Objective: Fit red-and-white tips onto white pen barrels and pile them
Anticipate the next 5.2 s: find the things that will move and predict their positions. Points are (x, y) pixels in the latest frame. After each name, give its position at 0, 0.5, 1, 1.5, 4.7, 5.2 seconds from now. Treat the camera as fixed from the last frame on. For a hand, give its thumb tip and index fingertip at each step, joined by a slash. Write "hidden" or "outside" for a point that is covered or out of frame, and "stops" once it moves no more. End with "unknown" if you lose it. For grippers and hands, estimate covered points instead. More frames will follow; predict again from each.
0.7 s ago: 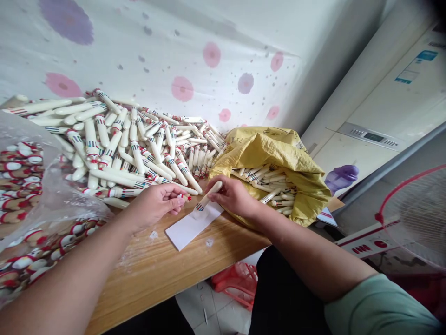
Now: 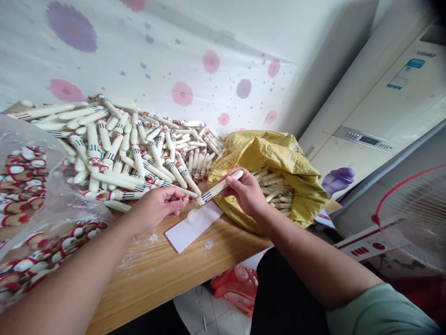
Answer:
white pen barrel: hidden hidden hidden hidden (273, 178) (282, 181)
left hand: (191, 203)/(186, 203) (191, 203)/(188, 200) (185, 194)/(181, 191) (190, 201)/(182, 201) (106, 225)/(100, 218) unknown
right hand: (226, 178)/(229, 177) (237, 175)/(239, 175) (231, 179)/(235, 179) (228, 182)/(233, 181) (270, 183)/(270, 180) (280, 182)/(280, 179)

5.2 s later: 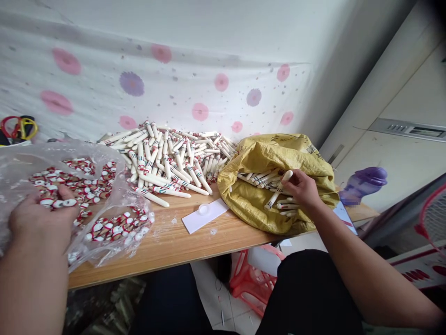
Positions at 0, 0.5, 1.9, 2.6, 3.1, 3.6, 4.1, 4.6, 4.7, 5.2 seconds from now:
white pen barrel: (284, 181) (287, 177) (210, 196) (211, 196) (227, 177) (224, 180) (221, 182) (214, 178) hidden hidden
red-and-white pen tip: hidden hidden (188, 177) (187, 178) (199, 183) (201, 184) (200, 184) (197, 180) hidden hidden
red-and-white pen tip: hidden hidden (182, 192) (180, 188) (187, 196) (191, 198) (189, 196) (186, 193) (174, 187) (175, 185)
right hand: (282, 182)/(283, 179) (281, 176)/(283, 174) (204, 199)/(208, 200) (206, 198)/(210, 199) (226, 173)/(231, 175) (221, 178)/(229, 181) (226, 185)/(227, 181) (216, 174)/(217, 177) (207, 148)/(207, 148) (262, 184)/(257, 186)

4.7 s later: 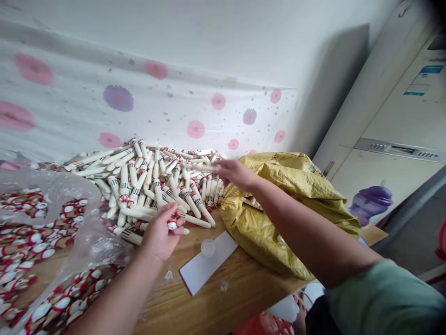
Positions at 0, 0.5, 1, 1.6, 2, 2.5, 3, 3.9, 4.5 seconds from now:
white pen barrel: hidden hidden (269, 207) (221, 240) (230, 226) (237, 222) (237, 228) (218, 204) hidden
red-and-white pen tip: (172, 225) (173, 221) (178, 223) (183, 229) (197, 217) (212, 229) (214, 235) (202, 213) hidden
left hand: (184, 206)/(180, 208) (178, 204)/(178, 207) (185, 209)/(183, 210) (195, 209)/(190, 214) (207, 220)/(201, 222) (216, 236)/(211, 235) (217, 240)/(209, 244) (201, 220)/(193, 221) (184, 209)/(182, 207)
right hand: (215, 173)/(213, 172) (275, 211)/(269, 214) (271, 216)/(260, 208) (221, 235)/(224, 237) (235, 223)/(230, 221) (243, 222)/(236, 217) (243, 229)/(236, 223) (221, 196)/(216, 193) (277, 203)/(271, 204)

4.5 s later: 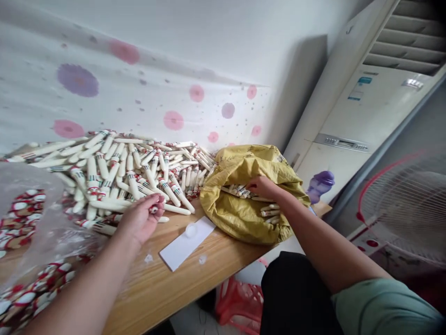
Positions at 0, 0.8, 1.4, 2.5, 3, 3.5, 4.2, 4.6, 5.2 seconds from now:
white pen barrel: hidden (211, 208) (197, 223) (201, 209) (141, 129) hidden hidden hidden hidden
white pen barrel: hidden hidden hidden hidden hidden hidden (198, 223) (197, 223) (206, 206)
red-and-white pen tip: (155, 209) (178, 203) (179, 205) (186, 210) (111, 119) hidden hidden hidden hidden
red-and-white pen tip: hidden hidden hidden hidden hidden (167, 202) (179, 204) (179, 207) (188, 211)
left hand: (161, 198)/(158, 196) (182, 202)/(178, 203) (181, 203)/(177, 210) (190, 210)/(181, 217) (170, 199)/(164, 198) (181, 201)/(176, 198) (184, 206)/(186, 204) (183, 206)/(177, 219) (191, 211)/(183, 224)
right hand: (249, 188)/(245, 190) (216, 209)/(210, 205) (198, 217)/(202, 220) (202, 213)/(195, 209) (163, 127)/(160, 116) (244, 191)/(235, 191) (200, 217)/(203, 221) (198, 217)/(201, 221) (208, 207)/(203, 203)

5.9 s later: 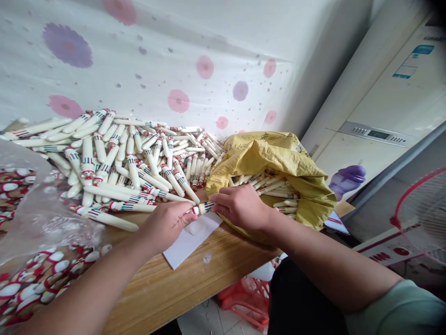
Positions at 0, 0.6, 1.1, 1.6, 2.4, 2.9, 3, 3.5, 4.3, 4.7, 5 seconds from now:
white pen barrel: hidden hidden hidden (231, 196) (202, 216) (214, 199) (215, 200) (215, 200) (212, 207) (210, 203) (226, 185)
red-and-white pen tip: hidden hidden (166, 190) (179, 196) (183, 202) (191, 205) (192, 206) (191, 206) (192, 211) (189, 208) (204, 183)
left hand: (197, 213)/(181, 225) (177, 195)/(173, 199) (172, 192)/(166, 187) (185, 196)/(181, 195) (188, 203)/(187, 201) (194, 208)/(189, 209) (194, 208)/(189, 209) (194, 209)/(189, 209) (199, 212)/(193, 214) (194, 206)/(191, 208) (138, 213)/(127, 207)
right hand: (211, 208)/(214, 207) (193, 169)/(198, 174) (241, 180)/(236, 185) (237, 195)/(232, 193) (207, 208)/(209, 210) (218, 201)/(212, 197) (218, 201)/(212, 197) (220, 202)/(211, 197) (217, 207)/(212, 203) (211, 204)/(207, 200) (230, 192)/(226, 186)

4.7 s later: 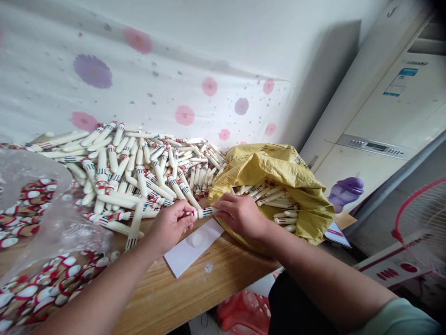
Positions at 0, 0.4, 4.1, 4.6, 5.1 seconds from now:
white pen barrel: (213, 211) (228, 194) hidden hidden hidden
red-and-white pen tip: (193, 215) (207, 192) hidden hidden hidden
left hand: (198, 214)/(196, 215) (146, 219)/(136, 213) unknown
right hand: (214, 212)/(210, 208) (232, 201)/(228, 195) unknown

